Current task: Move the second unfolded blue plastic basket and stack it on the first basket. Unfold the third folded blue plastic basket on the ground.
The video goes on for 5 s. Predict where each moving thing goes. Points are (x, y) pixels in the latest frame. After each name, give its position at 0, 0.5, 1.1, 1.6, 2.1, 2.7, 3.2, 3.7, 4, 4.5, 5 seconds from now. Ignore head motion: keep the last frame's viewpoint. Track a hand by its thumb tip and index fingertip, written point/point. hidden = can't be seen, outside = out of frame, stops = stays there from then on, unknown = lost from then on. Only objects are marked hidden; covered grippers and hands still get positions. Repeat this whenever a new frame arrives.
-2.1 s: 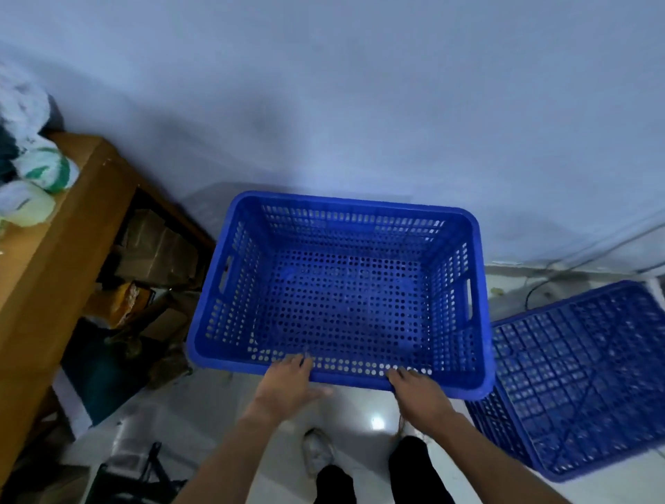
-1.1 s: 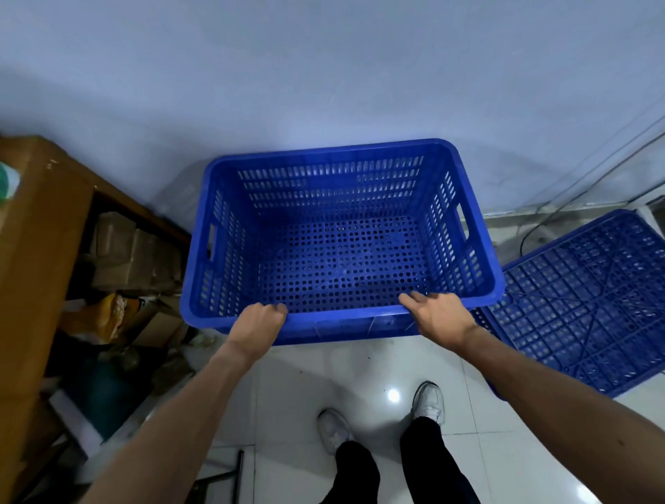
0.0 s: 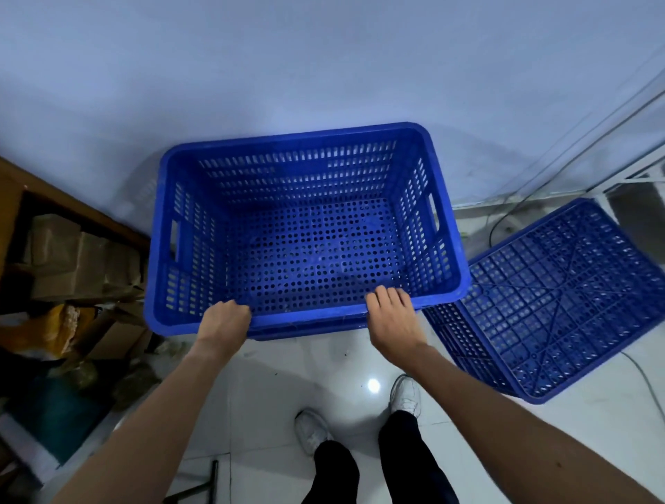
blue perforated plastic basket: (306, 231) (308, 239) (310, 255) (303, 257) (278, 203) stops
blue perforated plastic basket: (551, 299) (551, 299) (551, 299) (551, 299) (551, 299) (551, 299) (551, 299) (551, 299) (551, 296) (549, 296) (573, 341)
left hand: (233, 319)/(238, 323) (267, 320)/(271, 317) (274, 318)/(269, 325) (298, 364)/(290, 307) outside/(381, 429) outside/(640, 465) outside/(653, 377) (540, 267)/(537, 259) (508, 264)/(515, 246) (494, 254)/(509, 243) (518, 286)/(538, 275)
right hand: (384, 317)/(377, 310) (383, 315)/(378, 309) (375, 322)/(375, 308) (377, 347)/(381, 299) outside outside outside (619, 367)/(619, 377) (588, 360)/(586, 370) (608, 356)/(595, 365) (644, 413)/(630, 422)

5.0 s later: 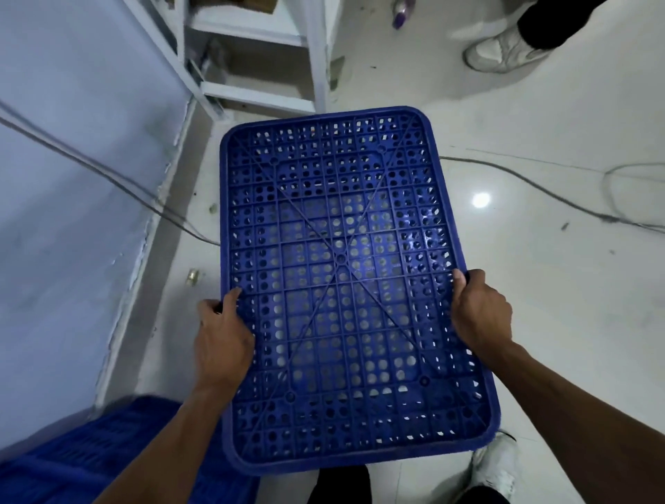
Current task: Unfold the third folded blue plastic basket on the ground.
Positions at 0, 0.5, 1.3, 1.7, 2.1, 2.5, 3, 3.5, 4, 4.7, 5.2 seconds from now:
blue perforated plastic basket: (348, 283) (481, 302) (554, 311) (559, 312) (552, 321) (535, 319) (434, 293) (395, 287) (489, 324) (641, 336) (592, 330)
left hand: (236, 331)/(232, 292) (364, 325)/(370, 287) (454, 343)/(457, 298) (490, 319)/(475, 292) (579, 346)/(580, 343) (601, 354)/(562, 337) (342, 290)/(328, 298) (298, 283)/(291, 296) (383, 307)/(376, 327) (520, 329)/(514, 346) (512, 316)/(491, 291)
right hand: (461, 273)/(467, 283) (624, 317)/(621, 333) outside outside outside (584, 357)/(599, 350) (508, 321)/(523, 296) (506, 314)/(486, 346) (632, 355)/(607, 389) outside outside

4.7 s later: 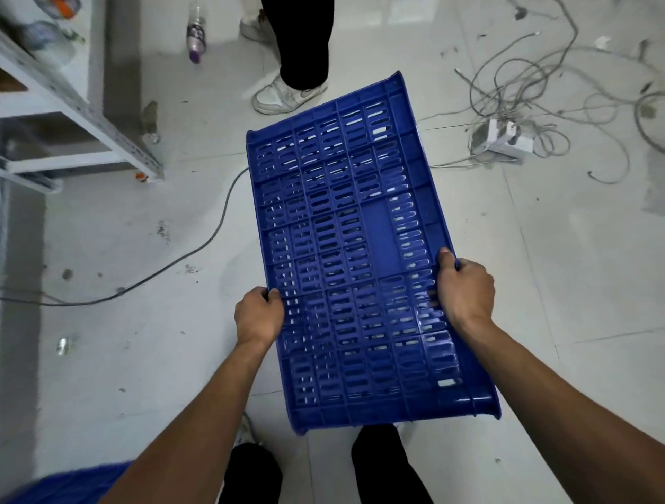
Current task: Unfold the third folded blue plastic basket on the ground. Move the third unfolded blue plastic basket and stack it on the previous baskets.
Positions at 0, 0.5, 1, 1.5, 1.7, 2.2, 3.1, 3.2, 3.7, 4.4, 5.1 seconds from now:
blue perforated plastic basket: (359, 260) (308, 269) (263, 290) (252, 289) (253, 287) (250, 286) (254, 302) (252, 313) (188, 451) hidden hidden
left hand: (271, 287)/(277, 302) (241, 281)/(231, 267) (216, 279)/(207, 297) (167, 318)/(161, 331) (162, 320)/(159, 330) (163, 318)/(158, 324) (126, 318)/(114, 331) (107, 331)/(94, 345) outside unknown
right hand: (447, 247)/(437, 280) (351, 262)/(358, 287) (215, 320)/(228, 306) (235, 328)/(250, 302) (291, 305)/(298, 297) (335, 257)/(346, 263) (359, 244)/(369, 255) (370, 244)/(382, 256) (408, 163)/(439, 184) unknown

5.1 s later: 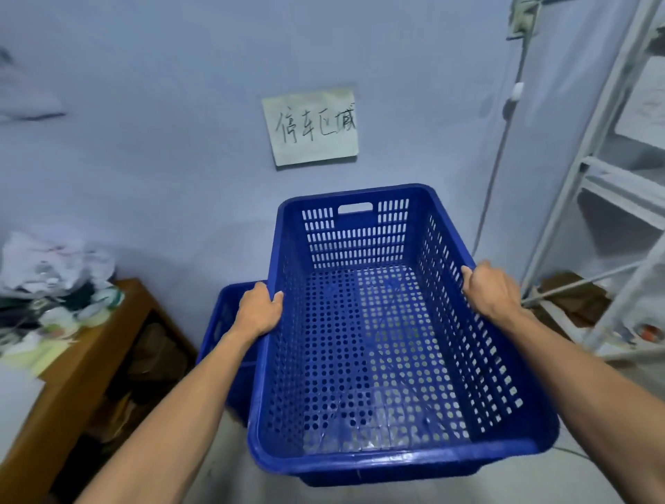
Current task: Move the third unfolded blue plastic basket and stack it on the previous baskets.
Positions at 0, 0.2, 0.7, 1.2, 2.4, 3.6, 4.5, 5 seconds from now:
blue perforated plastic basket: (379, 333) (356, 331) (294, 321) (272, 328) (251, 327) (250, 331) (240, 307) (257, 306)
left hand: (280, 291)/(270, 298) (252, 305)/(242, 315) (199, 315)/(189, 327) (190, 321)/(181, 332) (192, 318)/(180, 310) (180, 322)/(183, 326) (222, 345)/(222, 346) (213, 361)/(206, 358)
right hand: (469, 266)/(480, 280) (434, 259)/(444, 268) (350, 254)/(360, 263) (323, 263)/(333, 270) (157, 362)/(188, 376) (190, 371)/(193, 356) (282, 342)/(274, 332) (280, 357)/(283, 345)

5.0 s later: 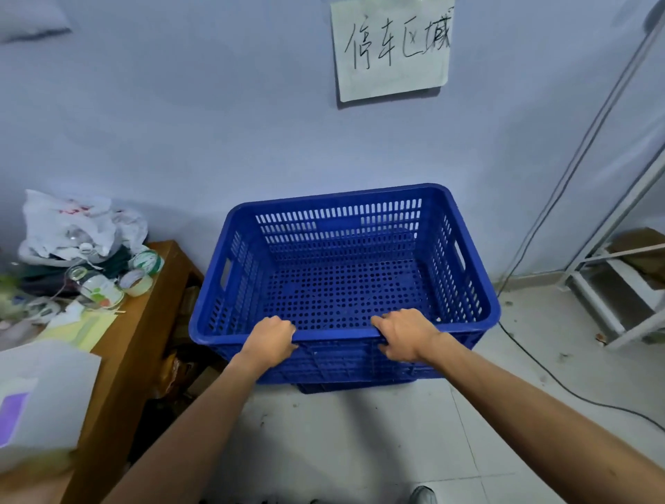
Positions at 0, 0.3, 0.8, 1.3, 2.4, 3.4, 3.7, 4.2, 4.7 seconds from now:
blue perforated plastic basket: (343, 281) (345, 281) (341, 275) (340, 274) (330, 234) stops
left hand: (296, 343)/(287, 339) (291, 350)/(282, 356) (296, 336)/(289, 320) (294, 334)/(291, 317) (295, 282)/(291, 264) (279, 283)/(277, 283) (280, 284)/(276, 284) (279, 284)/(277, 284) (282, 302)/(277, 274)
right hand: (381, 342)/(381, 327) (372, 347)/(367, 344) (363, 331)/(365, 319) (384, 322)/(380, 321) (372, 264)/(358, 258) (375, 271)/(392, 260) (370, 264)/(390, 259) (377, 265)/(392, 259) (378, 265)/(392, 259)

